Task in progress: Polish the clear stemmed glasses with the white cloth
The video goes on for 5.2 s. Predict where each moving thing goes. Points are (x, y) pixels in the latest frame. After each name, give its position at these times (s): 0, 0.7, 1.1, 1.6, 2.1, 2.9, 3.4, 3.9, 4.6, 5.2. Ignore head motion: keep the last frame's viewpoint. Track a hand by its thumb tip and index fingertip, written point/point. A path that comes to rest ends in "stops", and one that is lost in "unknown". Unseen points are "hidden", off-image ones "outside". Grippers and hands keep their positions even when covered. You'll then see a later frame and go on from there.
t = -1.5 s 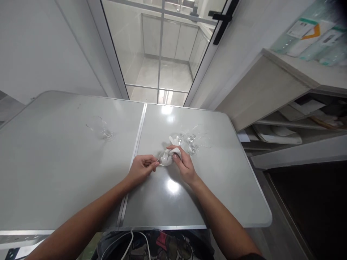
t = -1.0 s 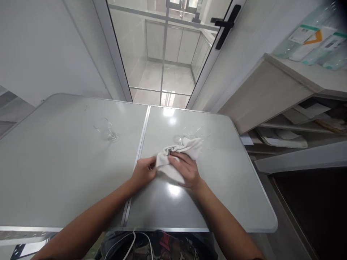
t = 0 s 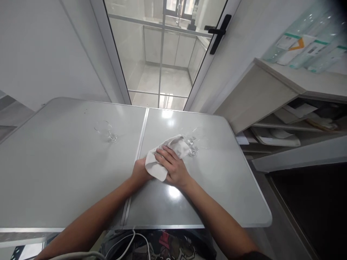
white cloth: (164, 157) (165, 158) (165, 164) (159, 167) (164, 170) (162, 165) (169, 151) (165, 155) (154, 170) (151, 171)
clear stemmed glass: hidden (158, 155) (159, 164) hidden hidden hidden (161, 152) (158, 154) (153, 160) (151, 156)
left hand: (156, 166)/(154, 168) (150, 153)/(150, 154) (156, 165)/(156, 167) (152, 166)/(155, 168) (155, 172)/(156, 175) (159, 166)/(156, 169) (157, 159)/(157, 159) (156, 159)/(153, 159) (154, 166)/(154, 148) (151, 164)/(152, 146)
right hand: (160, 169)/(154, 157) (174, 160)/(169, 151) (165, 166)/(163, 152) (159, 176)/(155, 163) (165, 177)/(161, 166) (164, 169)/(162, 161) (177, 153)/(160, 152) (156, 162)/(158, 156) (154, 170)/(150, 161) (155, 170)/(154, 167)

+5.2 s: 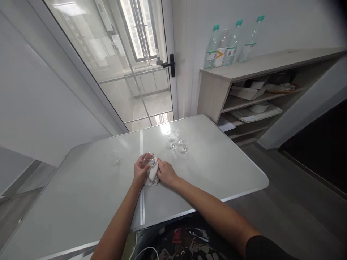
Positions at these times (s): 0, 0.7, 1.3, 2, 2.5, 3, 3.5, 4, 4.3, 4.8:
white cloth: (153, 173) (162, 156) (161, 158) (163, 160) (163, 167) (167, 193) (165, 196) (163, 199) (168, 190) (168, 188)
clear stemmed glass: (149, 161) (134, 156) (148, 160) (151, 163) (152, 164) (146, 161) (147, 160) (165, 155) (175, 150) (174, 148)
left hand: (149, 165)/(148, 154) (137, 162)/(131, 152) (154, 169)/(145, 157) (155, 171)/(149, 157) (154, 169)/(148, 155) (150, 162)/(142, 152) (151, 162)/(143, 151) (144, 160)/(141, 151) (146, 159)/(146, 155) (146, 159)/(146, 155)
right hand: (156, 172)/(154, 169) (163, 158)/(161, 154) (163, 163)/(158, 156) (162, 160)/(159, 157) (169, 162)/(165, 161) (159, 181)/(153, 177) (158, 183)/(152, 175) (162, 179)/(161, 173) (170, 172)/(168, 168) (169, 171)/(168, 165)

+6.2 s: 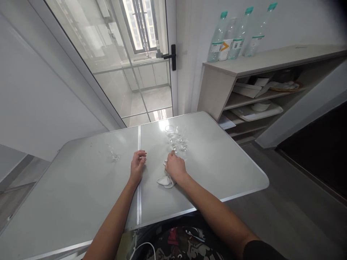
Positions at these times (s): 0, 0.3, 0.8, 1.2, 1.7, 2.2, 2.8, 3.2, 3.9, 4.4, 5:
white cloth: (166, 181) (166, 181) (165, 180) (165, 180) (166, 179) (163, 168) (148, 181) (152, 170) stops
left hand: (145, 157)/(147, 156) (147, 145)/(152, 143) (160, 127)/(169, 129) (163, 129)/(171, 132) (163, 130)/(171, 132) (153, 141)/(156, 141) (142, 165)/(148, 167) (144, 173)/(147, 169) (135, 182)/(141, 178) (141, 177)/(141, 176) (146, 196)/(146, 185)
right hand: (170, 163)/(170, 159) (169, 162)/(170, 158) (168, 163)/(169, 157) (169, 163)/(169, 157) (170, 162)/(170, 157) (163, 159)/(163, 157) (153, 164)/(156, 171) (155, 151)/(153, 157) (160, 148)/(162, 153) (168, 163)/(169, 151) (172, 169)/(166, 164)

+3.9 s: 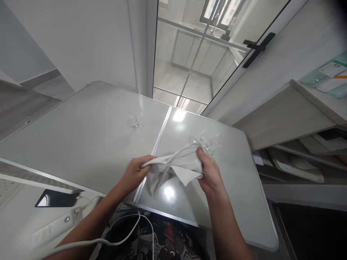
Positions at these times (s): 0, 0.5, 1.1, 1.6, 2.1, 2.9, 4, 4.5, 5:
white cloth: (175, 166) (170, 162) (169, 161) (169, 172) (175, 184) (178, 176) (186, 174) (181, 175) (184, 180)
left hand: (153, 164)/(159, 163) (157, 161)/(157, 160) (152, 180)/(157, 170) (141, 180)/(151, 180) (150, 195)/(149, 200) (165, 162)/(165, 163) (182, 171)/(187, 162) (177, 169)/(180, 160) (140, 122)/(129, 115)
right hand: (198, 148)/(193, 152) (192, 165)/(197, 152) (191, 172)/(186, 163) (189, 189)/(182, 190) (193, 211)/(186, 213) (200, 176)/(197, 178) (196, 169)/(201, 172) (188, 172)/(185, 173) (192, 180)/(185, 171)

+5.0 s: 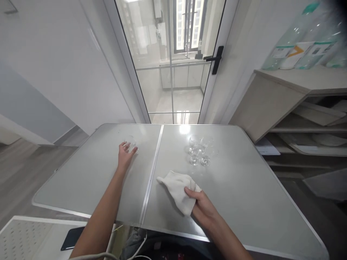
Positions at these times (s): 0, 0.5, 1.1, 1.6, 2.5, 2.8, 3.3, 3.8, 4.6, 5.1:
white cloth: (180, 190) (181, 159) (173, 163) (174, 162) (174, 159) (179, 160) (174, 162) (173, 161) (173, 160) (176, 157)
clear stemmed glass: (130, 145) (165, 157) (169, 162) (171, 160) (170, 159) (172, 159) (169, 161) (169, 160) (168, 164) (168, 157)
left hand: (136, 147)/(127, 143) (167, 162)/(165, 151) (169, 167)/(170, 158) (169, 166)/(170, 156) (167, 163)/(169, 155) (166, 163)/(167, 154) (168, 166)/(169, 155) (168, 166)/(168, 157) (165, 167)/(165, 168) (164, 160)/(166, 160)
right hand: (186, 188)/(181, 180) (180, 163)/(185, 155) (170, 167)/(172, 154) (172, 165)/(174, 153) (174, 161)/(174, 152) (177, 163)/(177, 153) (175, 164)/(173, 156) (173, 164)/(172, 155) (166, 171)/(161, 163) (173, 167)/(176, 152)

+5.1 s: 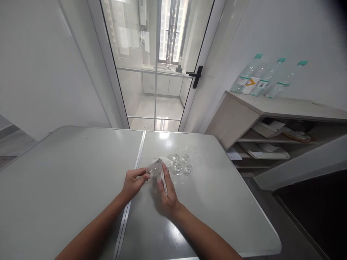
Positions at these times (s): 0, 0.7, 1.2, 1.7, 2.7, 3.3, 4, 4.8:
white cloth: (164, 170) (158, 177) (161, 173) (158, 174) (149, 173) (151, 185) (148, 199) (148, 200)
clear stemmed glass: (154, 170) (155, 182) (157, 177) (156, 183) (153, 179) (152, 174) (153, 184) (145, 175)
left hand: (149, 174)/(150, 173) (153, 185)/(153, 183) (154, 180)/(152, 180) (155, 189)/(151, 188) (150, 172)/(149, 161) (149, 177)/(153, 165) (148, 180)/(157, 170) (142, 172)/(150, 163)
right hand: (160, 181)/(163, 164) (159, 183)/(153, 172) (173, 174)/(168, 162) (162, 179)/(154, 172) (162, 181)/(154, 177) (153, 184)/(150, 180) (157, 178)/(149, 184) (153, 185)/(151, 183)

